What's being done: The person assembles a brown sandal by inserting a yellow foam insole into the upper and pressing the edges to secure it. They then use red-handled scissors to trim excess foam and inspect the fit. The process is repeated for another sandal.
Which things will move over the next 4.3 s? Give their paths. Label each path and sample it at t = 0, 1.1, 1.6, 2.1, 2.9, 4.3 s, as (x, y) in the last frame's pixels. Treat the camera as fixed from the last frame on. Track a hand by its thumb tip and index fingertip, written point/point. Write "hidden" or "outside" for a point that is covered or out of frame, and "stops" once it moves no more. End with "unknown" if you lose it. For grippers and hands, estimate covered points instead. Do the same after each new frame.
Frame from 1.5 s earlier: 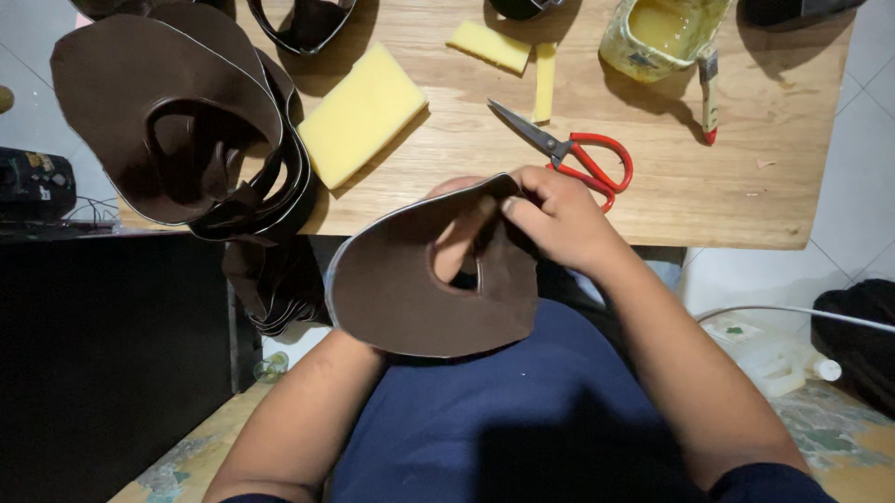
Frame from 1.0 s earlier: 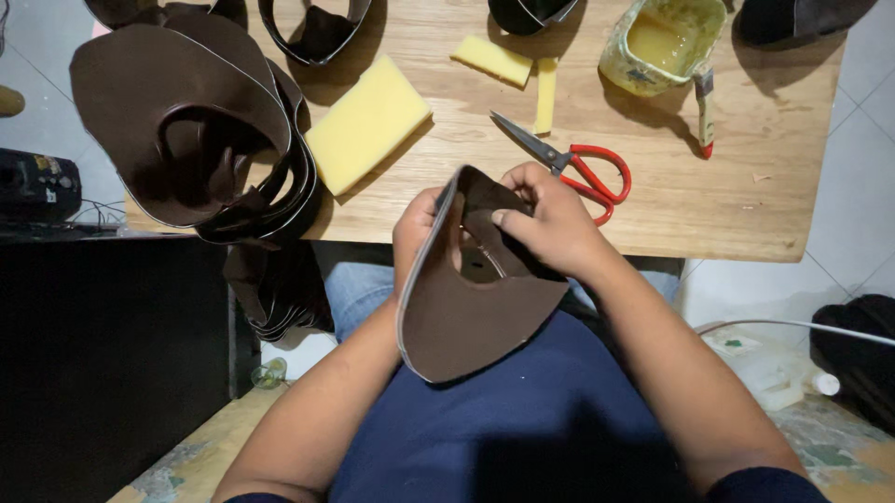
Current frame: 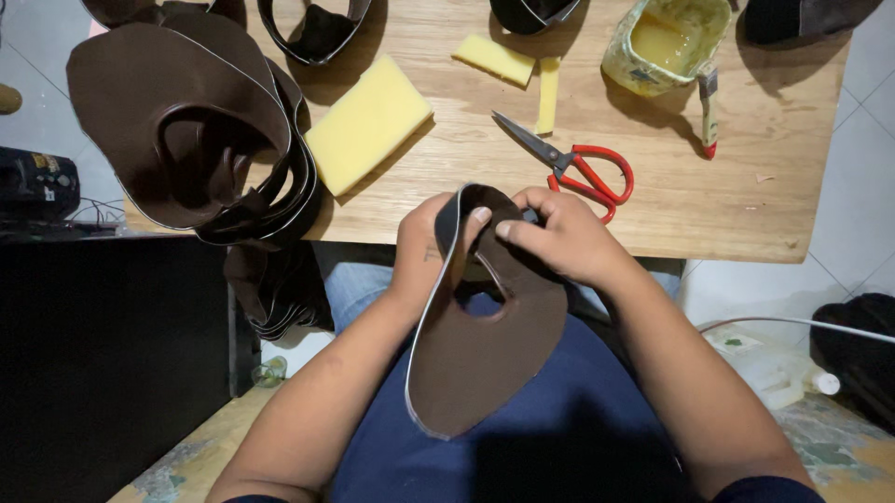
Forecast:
brown and black sandal upper: (480, 314) (443, 259) (440, 243) (452, 269) (507, 237) (558, 148)
left hand: (487, 210)/(481, 215) (481, 215)/(482, 186) (479, 219)/(467, 197) (438, 159)/(502, 190) (495, 222)/(500, 212) (503, 272)/(506, 260)
right hand: (503, 233)/(509, 227) (507, 245)/(502, 232) (513, 225)/(516, 210) (533, 220)/(546, 211) (534, 235)/(533, 217) (547, 258)/(530, 243)

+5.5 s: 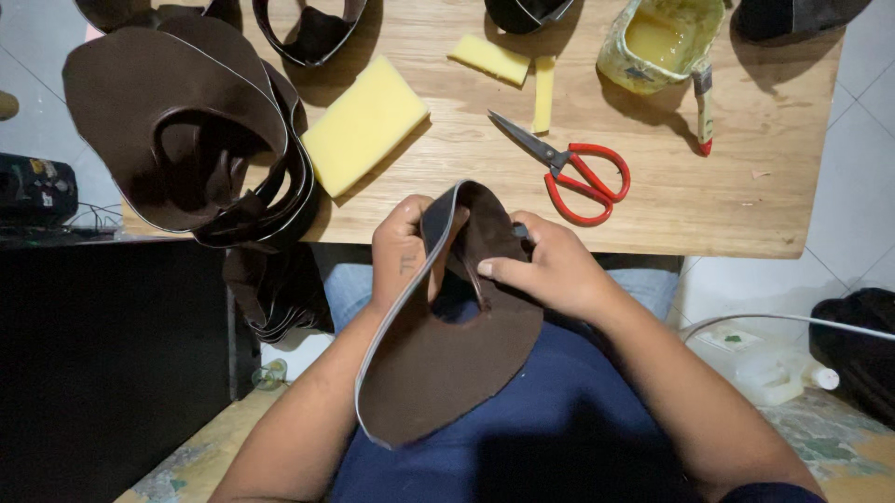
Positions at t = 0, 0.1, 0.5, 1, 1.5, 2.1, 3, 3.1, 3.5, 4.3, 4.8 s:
brown and black sandal upper: (447, 321) (454, 331) (446, 311) (471, 347) (463, 129) (629, 154) (560, 115) (545, 100) (631, 152) (548, 164) (592, 203)
left hand: (466, 210)/(450, 225) (472, 237)/(466, 230) (452, 200)/(442, 218) (483, 245)/(479, 227) (484, 238)/(496, 218) (500, 195)/(487, 146) (462, 187)/(451, 144) (460, 186)/(451, 150) (483, 199)/(451, 154) (470, 189)/(471, 165) (486, 208)/(467, 154)
right hand: (491, 270)/(497, 242) (494, 260)/(499, 247) (499, 265)/(498, 238) (501, 253)/(516, 248) (544, 194)/(559, 164) (538, 188)/(526, 199) (525, 184)/(518, 165) (526, 181)/(519, 166) (519, 183)/(527, 173) (509, 193)/(500, 173) (505, 190)/(489, 182)

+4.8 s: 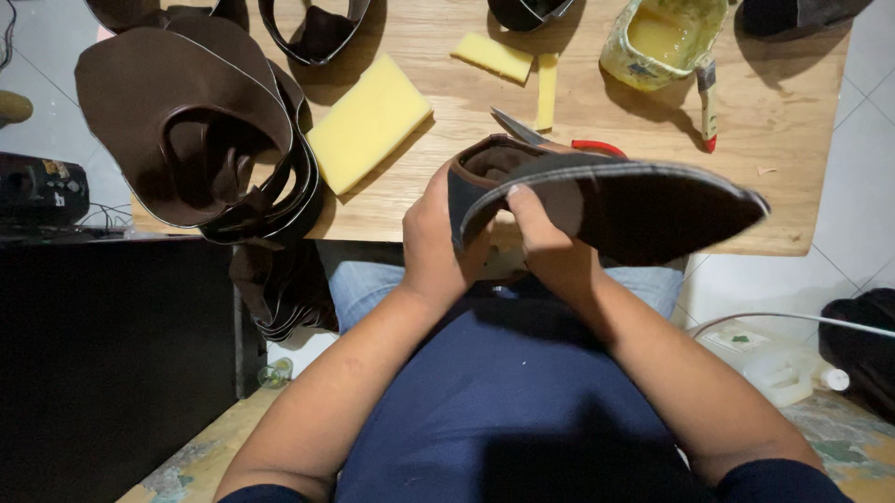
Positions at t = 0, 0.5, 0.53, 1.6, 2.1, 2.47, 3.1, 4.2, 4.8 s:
brown and black sandal upper: (594, 198) (585, 220) (591, 210) (480, 300) (434, 287) (495, 135) (538, 127) (558, 183) (543, 130)
left hand: (489, 205)/(470, 151) (501, 230)/(482, 163) (498, 229)/(490, 171) (493, 231)/(494, 212) (463, 196)/(461, 184) (431, 202)/(460, 175) (487, 297)/(504, 261) (446, 261)/(442, 259) (467, 266)/(471, 255)
right hand: (508, 186)/(491, 178) (497, 194)/(496, 167) (513, 192)/(512, 170) (514, 220)/(516, 191) (508, 207)/(504, 179) (530, 240)/(524, 219) (557, 196)/(542, 208) (600, 204)/(550, 179) (559, 223)/(539, 198)

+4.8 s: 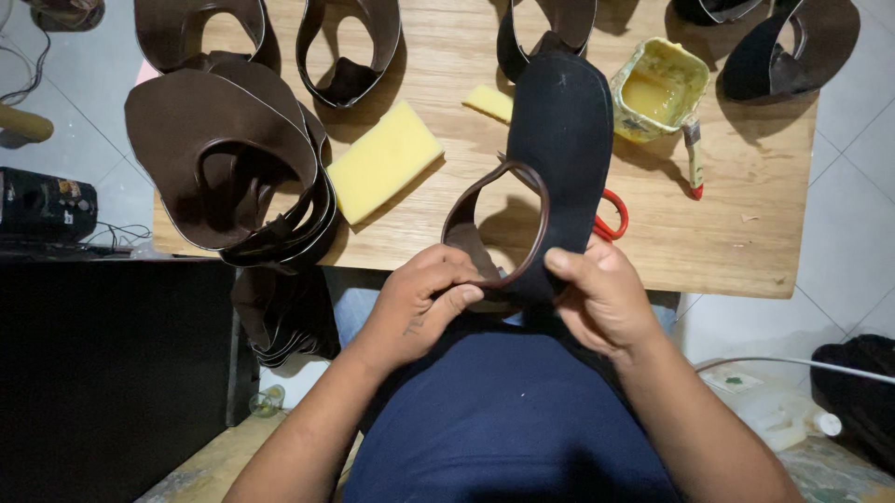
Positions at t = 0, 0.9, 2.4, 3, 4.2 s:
brown and black sandal upper: (545, 175) (568, 167) (842, 143) (775, 196) (775, 196)
left hand: (472, 296)/(476, 286) (422, 229)/(425, 209) (399, 247)/(416, 246) (432, 199)/(436, 202) (445, 213)/(437, 211)
right hand: (559, 259)/(541, 235) (592, 294)/(567, 288) (800, 235)/(830, 224) (702, 155)/(734, 135) outside

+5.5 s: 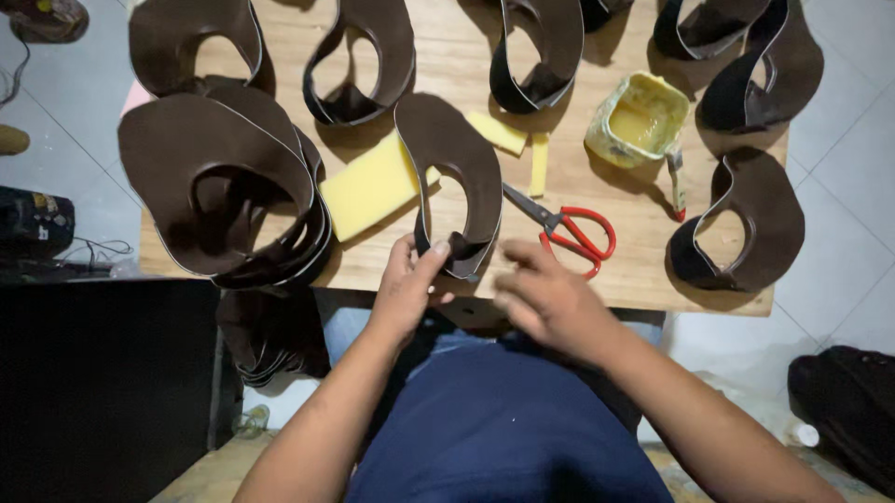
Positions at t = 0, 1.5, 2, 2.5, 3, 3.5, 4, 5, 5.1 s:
brown and black sandal upper: (452, 182) (507, 170) (505, 171) (497, 166) (489, 156) (405, 104) (412, 112) (375, 190) (380, 187)
red-handled scissors: (554, 221) (515, 298) (508, 296) (508, 298) (510, 296) (530, 295) (587, 229) (603, 216) (603, 216)
wide yellow foam strip: (496, 133) (496, 133) (496, 133) (496, 133) (496, 133) (496, 133) (496, 133) (497, 148) (503, 168)
left hand: (439, 245)/(433, 236) (460, 241)/(425, 195) (447, 241)/(424, 200) (454, 239)/(417, 199) (449, 241)/(412, 198) (407, 139)/(377, 126) (442, 192)/(419, 174) (427, 261)/(420, 232) (427, 256)/(420, 225)
right hand: (506, 304)/(504, 282) (516, 330)/(523, 328) (509, 326)/(516, 325) (511, 329)/(513, 326) (513, 326)/(511, 326) (528, 331)/(524, 317) (581, 256)/(608, 241) (497, 146)/(488, 139) (502, 168)/(493, 159)

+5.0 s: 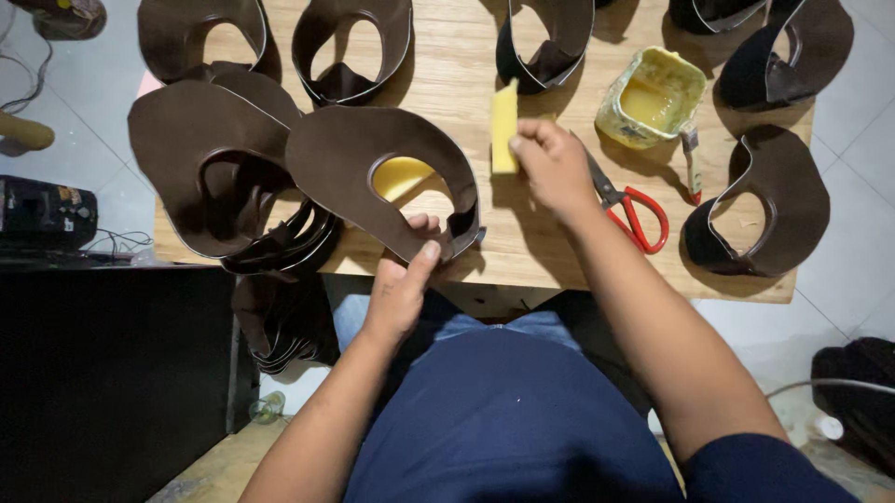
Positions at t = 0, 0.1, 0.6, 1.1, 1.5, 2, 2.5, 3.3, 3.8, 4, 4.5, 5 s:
brown and black sandal upper: (380, 175) (386, 171) (392, 161) stops
red-handled scissors: (614, 198) (614, 198) (614, 198) (614, 198) (614, 198) (614, 198) (614, 198) (553, 278) (539, 300) (558, 283) (617, 203) (627, 205)
wide yellow foam strip: (503, 130) (510, 150) (518, 219) (498, 266) (490, 279) (481, 285) (483, 291) (486, 258) (487, 265) (489, 272) (476, 289) (487, 301)
left hand: (434, 246)/(427, 218) (434, 242)/(427, 211) (459, 274)/(458, 283) (491, 276)/(496, 275) (482, 275)/(482, 256) (491, 293)/(495, 295) (485, 281)/(495, 280) (477, 264)/(484, 255) (482, 268)/(489, 263) (483, 271)/(489, 265) (464, 277)/(469, 268) (472, 293)/(476, 284)
right hand: (504, 128)/(495, 122) (509, 150)/(500, 142) (528, 232)/(529, 222) (510, 272)/(503, 260) (497, 281)/(497, 266) (504, 281)/(505, 286) (550, 238)/(554, 224) (554, 317)/(554, 281) (547, 336)/(543, 313) (564, 300)/(558, 295) (603, 223)/(634, 218) (522, 141)/(547, 116)

